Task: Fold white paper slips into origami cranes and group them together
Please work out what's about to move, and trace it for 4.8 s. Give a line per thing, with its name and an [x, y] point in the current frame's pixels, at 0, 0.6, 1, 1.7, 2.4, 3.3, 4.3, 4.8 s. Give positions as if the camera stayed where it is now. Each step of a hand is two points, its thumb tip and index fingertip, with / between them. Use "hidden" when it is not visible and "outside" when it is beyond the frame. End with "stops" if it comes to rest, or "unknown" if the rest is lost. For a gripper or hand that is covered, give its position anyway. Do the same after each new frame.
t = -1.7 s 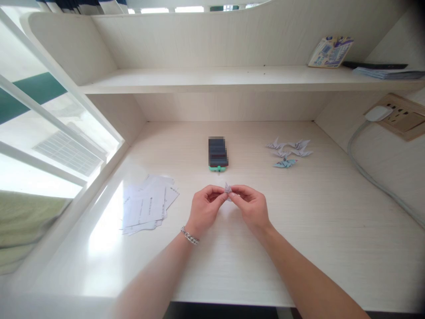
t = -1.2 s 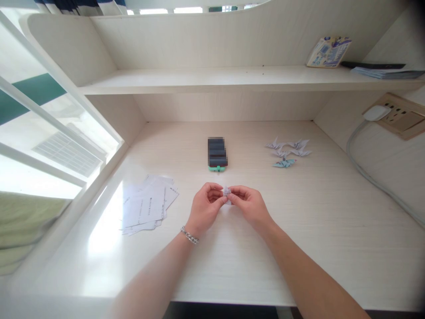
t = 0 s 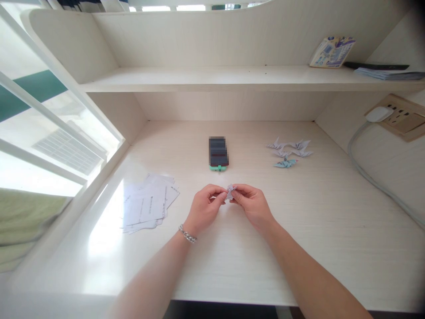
right hand: [233, 192]/[230, 189] [230, 194]/[226, 191] [228, 196]/[226, 192] [228, 195]/[225, 193] [229, 195]/[226, 191] [225, 200]/[229, 194] [230, 193]/[228, 197] [229, 194]/[228, 195]

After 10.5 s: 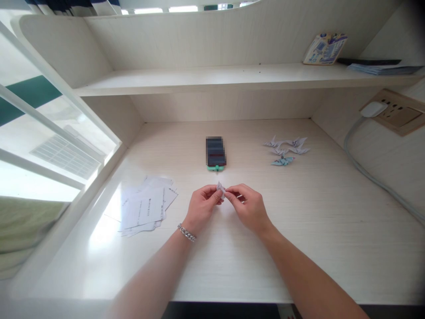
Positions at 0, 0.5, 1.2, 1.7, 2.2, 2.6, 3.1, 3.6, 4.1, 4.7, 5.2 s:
white origami crane: [221, 190] [222, 190] [220, 190] [223, 191] [226, 193] [227, 192] [226, 192] [225, 190] [229, 195] [227, 199] [227, 193]
left hand: [223, 192]/[225, 192] [225, 192]/[226, 193] [223, 191]/[224, 196] [226, 193]/[227, 197] [227, 197]/[221, 191] [228, 197]/[224, 199] [221, 191]/[222, 199] [218, 189]/[220, 197] [226, 195]/[225, 204] [226, 196]/[225, 207] [222, 189]/[226, 197]
right hand: [228, 194]/[225, 194] [230, 195]/[228, 197] [225, 196]/[225, 199] [228, 197]/[227, 202] [231, 191]/[227, 194] [230, 192]/[227, 191] [231, 190]/[229, 191] [233, 188]/[234, 188] [229, 193]/[231, 196] [228, 199]/[232, 207] [232, 191]/[232, 197]

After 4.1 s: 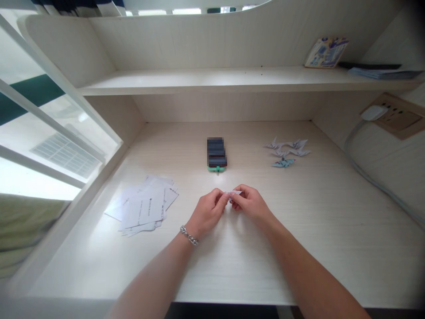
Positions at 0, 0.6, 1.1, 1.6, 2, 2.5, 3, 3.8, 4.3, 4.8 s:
left hand: [227, 196]/[226, 205] [227, 197]/[226, 208] [223, 190]/[227, 198] [222, 190]/[224, 199] [219, 188]/[221, 196] [219, 187]/[220, 195] [225, 190]/[225, 198] [216, 185]/[218, 197] [213, 183]/[218, 194] [218, 189]/[216, 195]
right hand: [230, 194]/[232, 197] [229, 200]/[233, 208] [234, 192]/[233, 198] [235, 192]/[234, 197] [235, 187]/[233, 196] [241, 182]/[239, 193] [245, 180]/[240, 195] [237, 185]/[238, 192] stops

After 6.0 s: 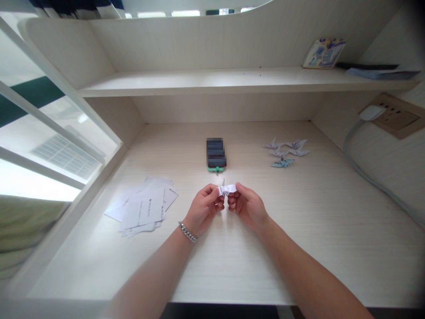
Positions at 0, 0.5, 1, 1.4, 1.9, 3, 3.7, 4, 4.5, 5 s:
white origami crane: [225, 190] [226, 190] [227, 188] [226, 185] [226, 186] [223, 189] [268, 167] [301, 164] [301, 158] [301, 158]
left hand: [219, 190]/[218, 195] [220, 189]/[218, 195] [220, 189]/[221, 194] [223, 190]/[224, 194] [221, 189]/[225, 197] [223, 191]/[221, 187] [233, 198]/[233, 193] [237, 200]/[234, 196] [241, 201]/[236, 197] [240, 201]/[236, 198]
right hand: [238, 183]/[233, 194] [238, 185]/[237, 193] [242, 179]/[238, 191] [228, 192]/[228, 192] [233, 189]/[232, 190] [231, 191]/[228, 192] [278, 172]/[272, 171] [315, 166]/[309, 166] [312, 160]/[308, 161] [312, 160]/[309, 160]

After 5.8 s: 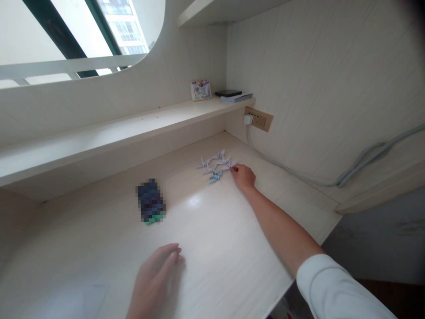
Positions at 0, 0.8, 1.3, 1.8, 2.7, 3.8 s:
white printed paper slip: outside outside outside outside outside [146, 290]
left hand: [176, 257]/[178, 248] [176, 257]/[178, 249] [161, 268]/[165, 265] outside outside [116, 313]/[132, 312]
right hand: [232, 168]/[232, 168] [236, 170]/[237, 166] [210, 215]/[210, 216] [172, 235]/[174, 235] [174, 237]/[179, 234] [151, 273]/[155, 259]

